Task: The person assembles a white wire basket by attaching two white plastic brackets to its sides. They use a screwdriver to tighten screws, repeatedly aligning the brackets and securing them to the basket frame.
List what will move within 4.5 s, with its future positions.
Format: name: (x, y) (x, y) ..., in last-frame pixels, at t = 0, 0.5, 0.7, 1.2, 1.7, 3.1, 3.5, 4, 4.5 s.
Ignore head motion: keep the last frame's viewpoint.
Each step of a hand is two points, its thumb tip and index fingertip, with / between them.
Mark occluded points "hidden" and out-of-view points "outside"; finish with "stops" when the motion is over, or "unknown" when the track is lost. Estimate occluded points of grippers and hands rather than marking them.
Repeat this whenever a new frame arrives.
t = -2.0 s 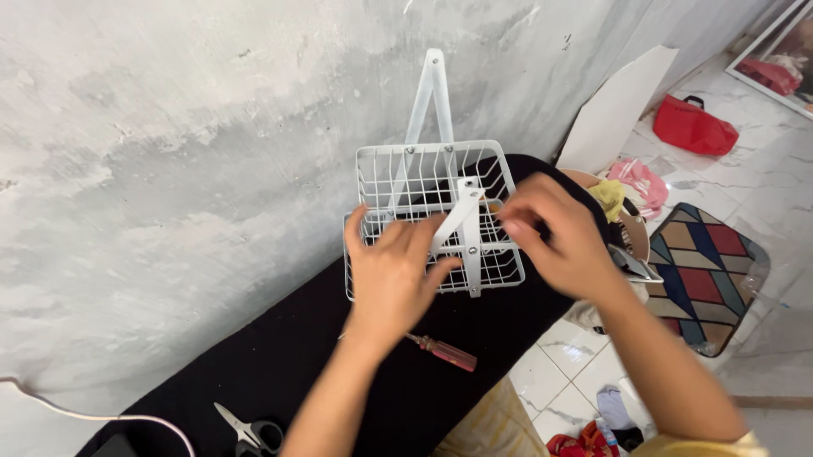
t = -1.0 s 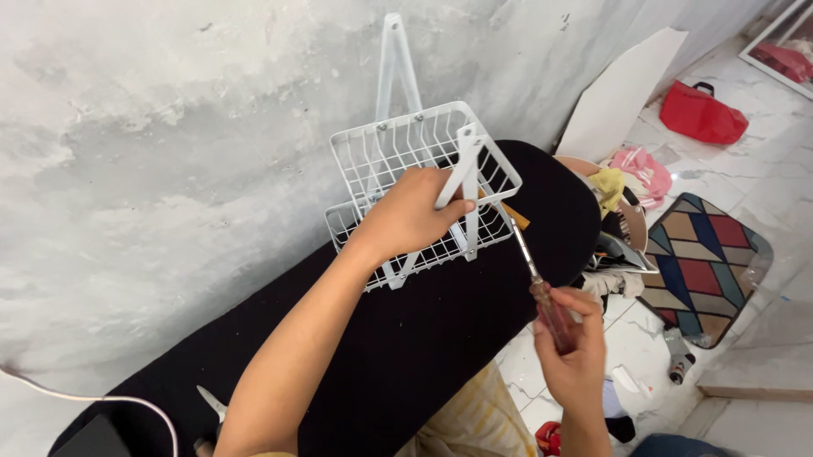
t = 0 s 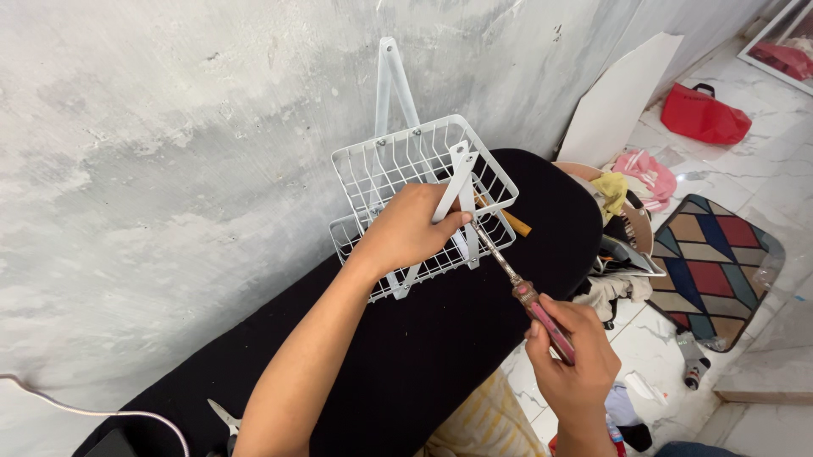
right hand: (534, 317)/(546, 296) (526, 333)/(545, 318) (535, 330)/(553, 317) (540, 328)/(549, 321) (539, 331)/(566, 318) (533, 330)/(552, 320) (541, 329)/(568, 310) (568, 319)/(572, 294) (555, 322)/(559, 299)

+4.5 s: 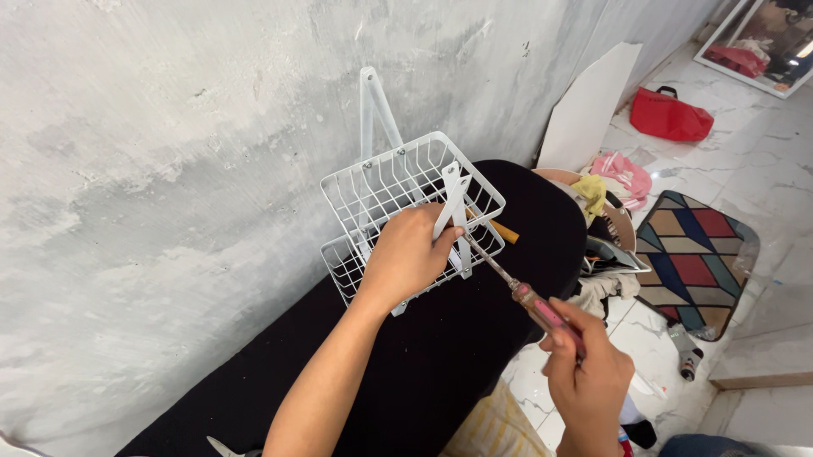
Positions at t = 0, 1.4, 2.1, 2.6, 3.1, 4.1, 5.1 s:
red-handled screwdriver: (522, 293) (531, 289) (520, 291) (520, 291) (518, 293) (507, 295) (470, 307)
right hand: (557, 326)/(558, 303) (576, 310)/(572, 290) (562, 318)/(556, 299) (550, 320)/(559, 304) (541, 333)/(557, 317) (568, 317)/(562, 297) (534, 332)/(546, 316)

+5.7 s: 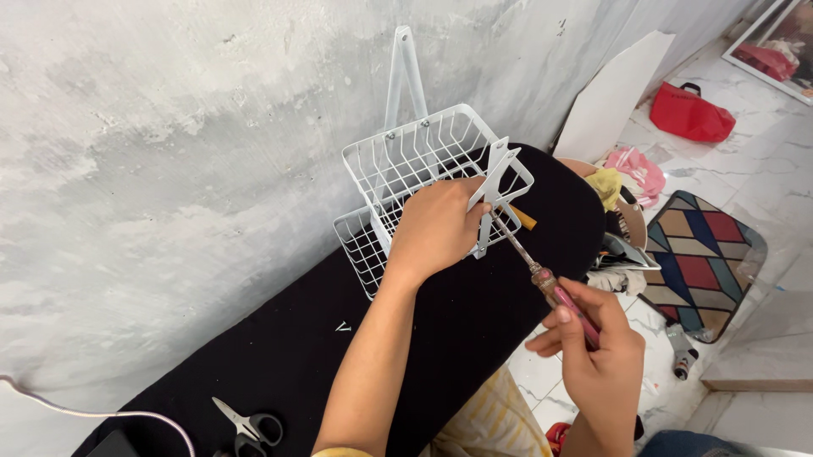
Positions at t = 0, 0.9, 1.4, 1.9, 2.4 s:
red-handled screwdriver: (544, 278) (552, 295) (464, 334) (463, 327) (463, 327)
wooden handle rod: (512, 211) (512, 211) (512, 211) (509, 213) (587, 174)
left hand: (487, 206)/(493, 188) (490, 206)/(488, 203) (496, 209)/(481, 194) (501, 177)/(488, 159) (484, 177)/(472, 176)
right hand: (563, 304)/(562, 283) (595, 326)/(557, 291) (467, 349)/(456, 327) (514, 226)/(518, 204) (567, 205)/(568, 194)

